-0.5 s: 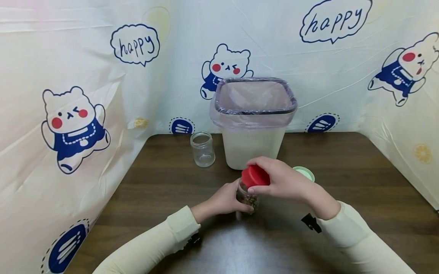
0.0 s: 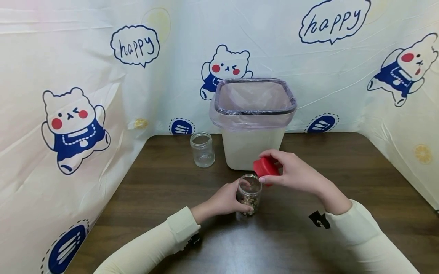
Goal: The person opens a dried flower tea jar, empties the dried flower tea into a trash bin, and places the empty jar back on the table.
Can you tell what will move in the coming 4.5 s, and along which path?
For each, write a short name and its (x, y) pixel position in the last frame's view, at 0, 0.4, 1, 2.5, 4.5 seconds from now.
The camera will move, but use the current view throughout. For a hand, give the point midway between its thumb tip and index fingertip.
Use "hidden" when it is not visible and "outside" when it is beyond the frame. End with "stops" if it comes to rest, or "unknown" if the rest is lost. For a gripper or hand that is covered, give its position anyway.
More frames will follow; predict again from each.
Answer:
red jar lid: (265, 168) (277, 161) (303, 150) (318, 162) (319, 165)
right hand: (254, 170) (267, 161) (298, 146) (315, 159) (317, 153)

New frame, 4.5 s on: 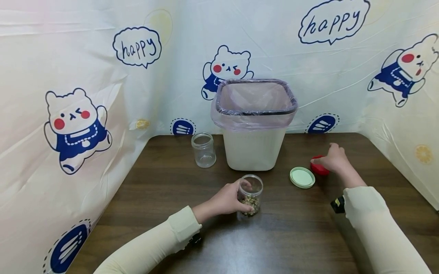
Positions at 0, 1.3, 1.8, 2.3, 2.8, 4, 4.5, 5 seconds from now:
clear plastic flower tea jar: (250, 196) (250, 196) (251, 196) (250, 196) (250, 196) (224, 168) (208, 145) (196, 119)
left hand: (246, 199) (246, 198) (246, 198) (246, 198) (246, 198) (221, 170) (206, 147) (194, 119)
right hand: (317, 153) (294, 90) (285, 91) (284, 91) stops

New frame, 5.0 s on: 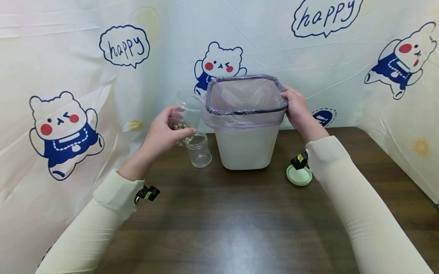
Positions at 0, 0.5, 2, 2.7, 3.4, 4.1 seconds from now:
clear plastic flower tea jar: (186, 119) (186, 98) (202, 85) (205, 83) (209, 84) (211, 85)
left hand: (184, 120) (180, 100) (190, 85) (194, 82) (200, 83) (200, 82)

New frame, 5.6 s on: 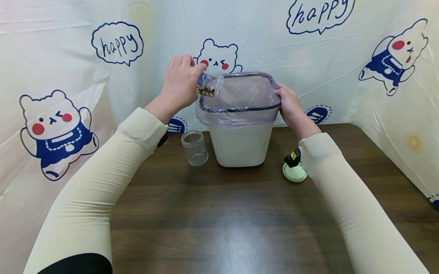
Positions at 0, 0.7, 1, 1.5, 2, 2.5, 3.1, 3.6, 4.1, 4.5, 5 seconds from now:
clear plastic flower tea jar: (207, 84) (206, 84) (206, 84) (207, 85) (208, 84) (209, 84) (210, 82) (211, 81) (210, 80) (209, 80) (203, 76)
left hand: (194, 77) (193, 78) (192, 75) (192, 75) (193, 72) (195, 72) (196, 74) (197, 72) (198, 70) (193, 69) (188, 74)

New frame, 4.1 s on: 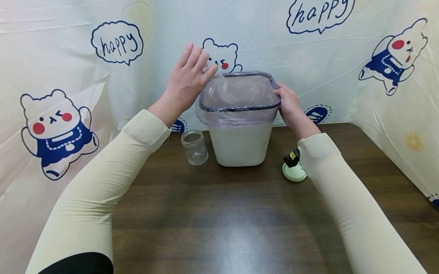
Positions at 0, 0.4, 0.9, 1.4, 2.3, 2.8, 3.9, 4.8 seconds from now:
clear plastic flower tea jar: (211, 79) (209, 79) (203, 75) (191, 73) (167, 92) (161, 112) (164, 144) (170, 153)
left hand: (198, 69) (193, 69) (188, 73) (183, 80) (166, 92) (157, 111) (160, 145) (165, 153)

